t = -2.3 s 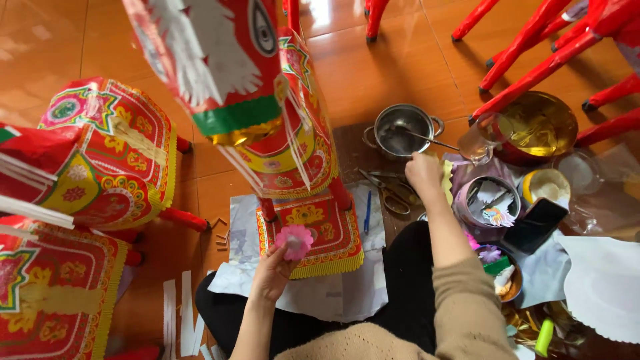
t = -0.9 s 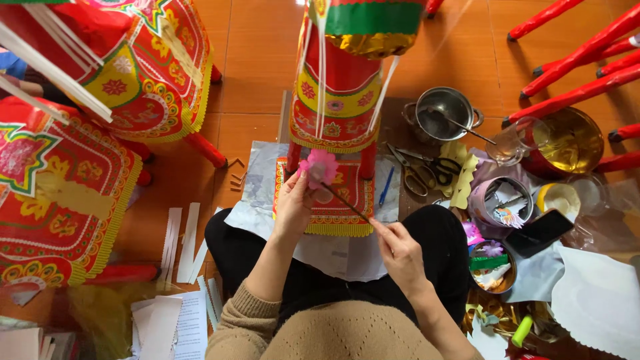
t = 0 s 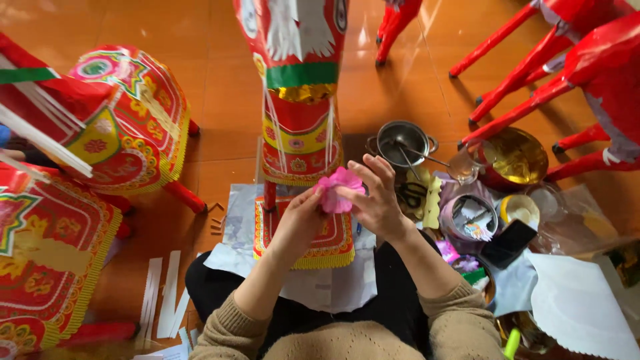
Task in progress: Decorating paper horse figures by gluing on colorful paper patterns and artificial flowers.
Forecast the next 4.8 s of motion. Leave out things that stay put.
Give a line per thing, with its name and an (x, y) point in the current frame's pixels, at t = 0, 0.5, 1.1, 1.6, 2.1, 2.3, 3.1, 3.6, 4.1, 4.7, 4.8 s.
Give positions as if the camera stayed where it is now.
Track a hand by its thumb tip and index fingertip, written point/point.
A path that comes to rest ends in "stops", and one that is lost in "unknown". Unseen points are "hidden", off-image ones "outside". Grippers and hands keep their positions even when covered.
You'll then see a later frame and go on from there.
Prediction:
pink paper flower: (339, 190) (315, 158) outside outside outside outside outside outside outside stops
left hand: (321, 189)/(334, 185) (321, 181)/(309, 150) outside outside outside outside outside outside (252, 0)/outside outside outside
right hand: (338, 194)/(336, 188) (312, 167)/(316, 160) outside outside outside outside outside outside outside outside outside

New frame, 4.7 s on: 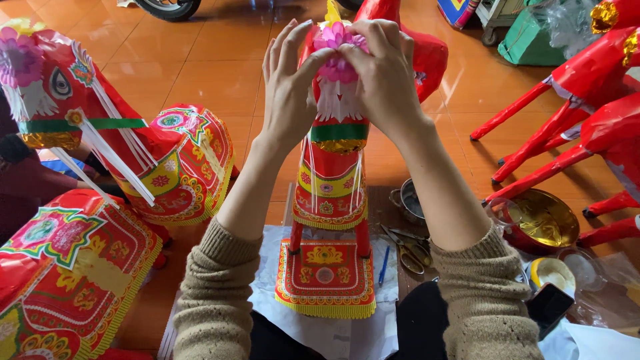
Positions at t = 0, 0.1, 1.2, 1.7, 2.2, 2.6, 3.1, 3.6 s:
left hand: (305, 83)/(332, 53) (306, 82)/(331, 49) (282, 102)/(314, 58) (314, 76)/(334, 47) (309, 77)/(328, 50) (307, 70)/(325, 51) (290, 92)/(316, 71) (260, 172)/(267, 163)
right hand: (343, 63)/(340, 44) (346, 62)/(341, 43) (386, 65)/(373, 50) (358, 61)/(350, 42) (347, 62)/(344, 45) (359, 68)/(340, 51) (376, 60)/(355, 48) (392, 141)/(390, 141)

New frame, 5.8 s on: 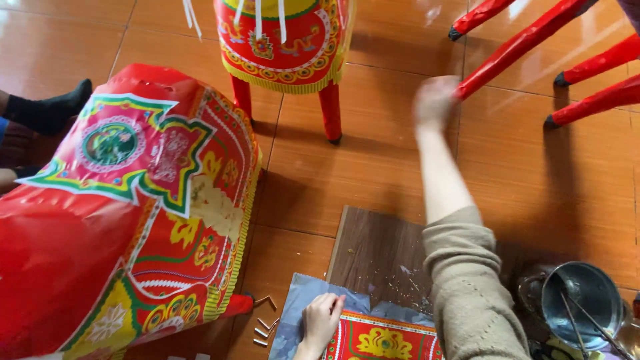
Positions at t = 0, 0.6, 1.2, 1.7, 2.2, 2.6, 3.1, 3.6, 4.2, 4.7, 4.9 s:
long glue brush: (574, 326) (574, 326) (574, 326) (574, 326) (574, 326) (574, 326) (574, 326) (590, 340) outside outside outside
plain red paper horse: (550, 25) outside (483, 245) (456, 271) (448, 275) (425, 269) (353, 273) (359, 280) (372, 248) (400, 246) (400, 249)
left hand: (344, 297)/(336, 309) (338, 308)/(331, 319) outside outside outside outside outside outside outside outside outside
right hand: (436, 91)/(430, 93) (541, 49)/(551, 44) outside outside outside (458, 355)/(479, 341) outside/(576, 357) outside outside outside outside

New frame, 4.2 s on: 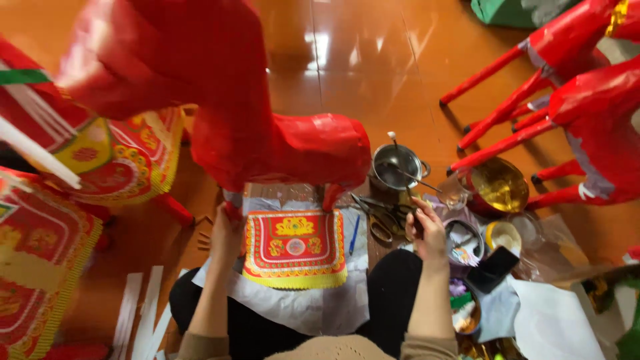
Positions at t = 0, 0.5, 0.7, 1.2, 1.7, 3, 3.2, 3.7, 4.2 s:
long glue brush: (402, 172) (269, 139) (252, 141) (258, 135) (254, 127) (348, 197) (365, 188) (292, 222) (282, 204)
plain red paper horse: (265, 140) (278, 135) (276, 135) (274, 136) (273, 124) (267, 143) stops
right hand: (415, 211)/(412, 199) (308, 197)/(303, 177) (294, 195)/(289, 177) (292, 191)/(286, 173) (290, 185)/(290, 172) (345, 226)/(340, 221) (363, 219)/(360, 213) (289, 227)/(290, 223) (289, 230)/(282, 226)

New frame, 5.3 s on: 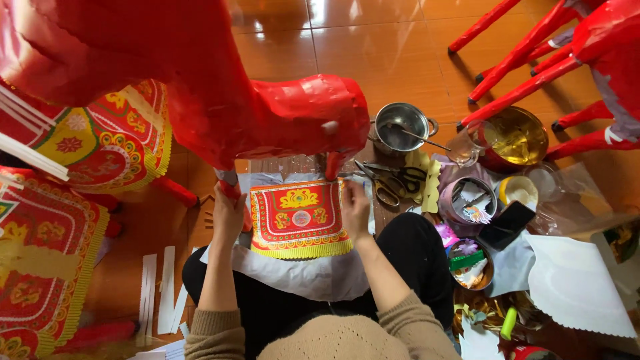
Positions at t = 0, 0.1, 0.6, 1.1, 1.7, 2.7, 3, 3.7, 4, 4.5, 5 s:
long glue brush: (339, 160) (373, 143) (405, 142) (389, 154) (307, 209) (334, 208) (315, 226) (404, 149) stops
plain red paper horse: (255, 112) (253, 110) (256, 113) (268, 124) stops
yellow paper cutout strip: hidden hidden hidden hidden hidden hidden hidden hidden hidden (395, 199) (285, 231)
bunch of yellow paper cutouts: (431, 186) (431, 186) (431, 186) (431, 186) (431, 186) (431, 186) (431, 186) (431, 186) (431, 186) (393, 199) (373, 200)
left hand: (246, 193)/(225, 180) (245, 193)/(225, 181) (247, 196)/(220, 179) (275, 240)/(272, 228) (296, 255)/(283, 225) (298, 254)/(284, 224) (299, 255)/(285, 224) (310, 257)/(295, 227) (309, 259)/(295, 229) (316, 239)/(310, 224) (287, 226)/(293, 227)
right hand: (351, 185)/(346, 184) (367, 177)/(361, 174) (415, 155)/(415, 157) (401, 174)/(396, 170) (322, 229)/(315, 219) (334, 245)/(326, 228) (329, 241)/(324, 233) (426, 177)/(422, 177) (427, 195)/(435, 194) (385, 210)/(391, 212) (367, 211)/(376, 212)

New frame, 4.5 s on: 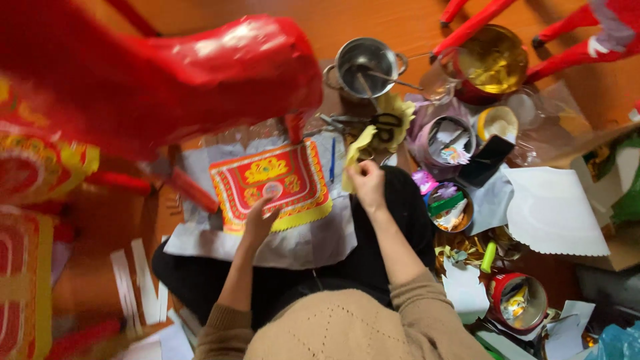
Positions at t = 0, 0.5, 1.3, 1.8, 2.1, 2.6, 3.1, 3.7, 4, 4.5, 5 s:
red patterned paper panel with yellow fringe: (272, 189) (272, 189) (272, 189) (272, 189) (272, 189) (272, 189) (272, 189) (264, 196) (270, 209) (276, 185) (282, 179)
yellow paper cutout strip: (357, 155) (239, 210) (253, 191) (261, 188) (261, 188) (262, 186) (265, 188) (262, 198) (265, 215) (274, 188) (281, 175)
bunch of yellow paper cutouts: (359, 152) (336, 157) (361, 138) stops
left hand: (280, 209)/(272, 194) (241, 204)/(249, 203) (253, 193)/(237, 175) (262, 189)/(266, 171) (261, 190)/(265, 171) (256, 175)/(261, 157) (280, 236)/(279, 223) (256, 206)/(241, 177) (252, 202)/(252, 201) (222, 195)/(216, 182) (237, 199)/(224, 189)
right hand: (349, 167)/(356, 168) (327, 173)/(337, 173) (263, 203)/(260, 200) (265, 198)/(262, 194) (267, 203)/(265, 199) (265, 224)/(265, 218) (294, 164)/(293, 151) (288, 186)/(286, 184) (289, 204)/(299, 174) (302, 147)/(303, 147) (319, 141)/(323, 142)

